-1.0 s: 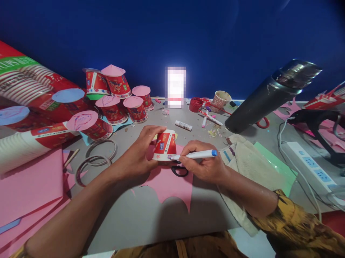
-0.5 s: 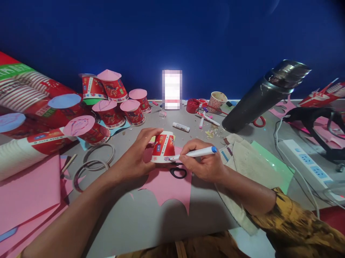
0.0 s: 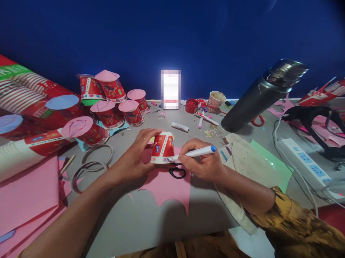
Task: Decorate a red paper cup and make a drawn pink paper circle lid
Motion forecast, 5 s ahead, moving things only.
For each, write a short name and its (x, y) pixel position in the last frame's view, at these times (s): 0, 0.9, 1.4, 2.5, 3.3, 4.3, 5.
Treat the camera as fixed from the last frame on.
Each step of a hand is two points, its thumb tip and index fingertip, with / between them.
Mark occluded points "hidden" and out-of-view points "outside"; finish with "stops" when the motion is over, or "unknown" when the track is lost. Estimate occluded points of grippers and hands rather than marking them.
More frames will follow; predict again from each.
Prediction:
white marker with blue end: (195, 153) (193, 153) (193, 153) (194, 152) (188, 157) (191, 153) (188, 156)
left hand: (157, 161)/(165, 133) (159, 162)/(166, 134) (157, 162)/(166, 134) (167, 163)/(163, 132) (169, 164)/(165, 134) stops
right hand: (180, 155)/(180, 160) (179, 156)/(180, 161) (178, 157)/(179, 161) (178, 154)/(178, 155) (173, 160)/(173, 163) (179, 153)/(178, 157) (174, 157)/(174, 161)

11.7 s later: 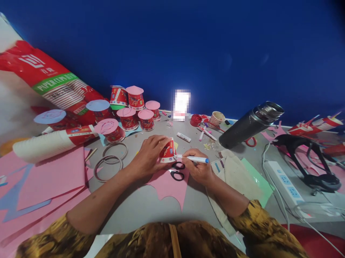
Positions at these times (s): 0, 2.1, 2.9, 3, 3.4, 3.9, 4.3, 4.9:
red paper cup: (168, 150) (163, 113) (164, 113) (167, 115) (168, 113) (169, 114) stops
white marker with blue end: (193, 158) (210, 135) (207, 120) (209, 118) (207, 126) (205, 129) (205, 130) (210, 130)
left hand: (173, 163)/(172, 140) (160, 119)/(154, 91) (157, 128)/(167, 91) (158, 128)/(171, 94) stops
right hand: (182, 157)/(181, 160) (204, 128)/(200, 131) (192, 118)/(189, 118) (195, 118)/(190, 117) (191, 123)/(186, 124) (190, 125)/(187, 128) (190, 127)/(187, 130) (193, 128)/(190, 131)

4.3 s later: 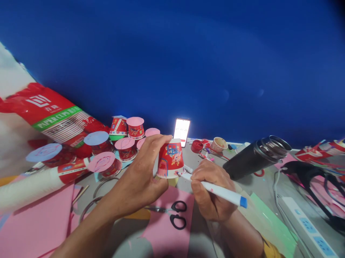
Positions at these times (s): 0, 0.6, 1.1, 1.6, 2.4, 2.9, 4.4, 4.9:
white marker with blue end: (212, 188) (217, 188) (218, 189) (219, 191) (221, 192) (218, 194) (226, 193) (228, 193)
left hand: (163, 171)/(175, 139) (161, 172)/(175, 140) (162, 173)/(176, 141) (162, 173)/(178, 141) (162, 174)/(179, 141) (165, 174)/(179, 140) (162, 177)/(177, 141) (162, 178)/(177, 141)
right hand: (194, 181)/(191, 187) (197, 182)/(195, 187) (198, 181)/(194, 187) (199, 182)/(195, 189) (198, 184)/(195, 191) (197, 185)/(195, 192) (202, 185)/(200, 192) (204, 185)/(202, 192)

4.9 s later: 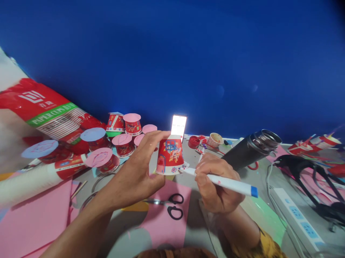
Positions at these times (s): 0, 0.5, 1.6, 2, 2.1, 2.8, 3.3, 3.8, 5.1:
red paper cup: (170, 156) (171, 156) (172, 156) (168, 158) (164, 161) (160, 175) (174, 179) (171, 186) (172, 184)
white marker with blue end: (219, 181) (220, 182) (230, 179) (232, 177) (229, 175) (195, 178) (194, 177) (185, 182) (189, 180)
left hand: (158, 171)/(172, 135) (158, 170)/(172, 135) (159, 171)/(173, 134) (159, 174)/(164, 140) (158, 176)/(157, 144) (157, 193)/(161, 161) (173, 199)/(169, 164) (166, 200)/(170, 166) (169, 203)/(169, 167)
right hand: (197, 175)/(195, 181) (197, 175)/(195, 183) (210, 173)/(204, 171) (210, 169)/(204, 163) (206, 168)/(200, 162) (187, 188)/(187, 170) (180, 202)/(186, 167) (173, 209)/(175, 175) (174, 208)/(180, 168)

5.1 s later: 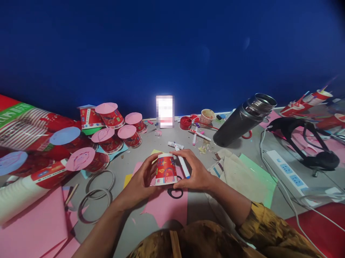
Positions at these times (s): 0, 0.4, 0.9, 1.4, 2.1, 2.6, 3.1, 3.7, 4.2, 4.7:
red paper cup: (165, 170) (164, 175) (159, 168) (161, 167) (159, 164) (162, 167) (157, 164) (156, 162) (150, 158) (150, 159)
white marker with blue end: (182, 163) (178, 167) (190, 164) (196, 155) (186, 167) (184, 171) (189, 164) (182, 165) (176, 169) (175, 172)
left hand: (164, 188)/(160, 154) (165, 188)/(163, 157) (161, 178)/(154, 153) (168, 181)/(155, 153) (167, 180)/(152, 153) (165, 183)/(155, 152) (160, 177)/(151, 151) (157, 177)/(148, 151) (152, 170)/(140, 148) (152, 170)/(140, 148)
right hand: (171, 191)/(171, 153) (169, 196)/(166, 158) (181, 165)/(175, 155) (187, 155)/(182, 152) (175, 172)/(175, 167) (177, 172)/(176, 174) (182, 164)/(177, 160) (177, 169)/(171, 160) (179, 167)/(169, 162) (203, 139)/(200, 136)

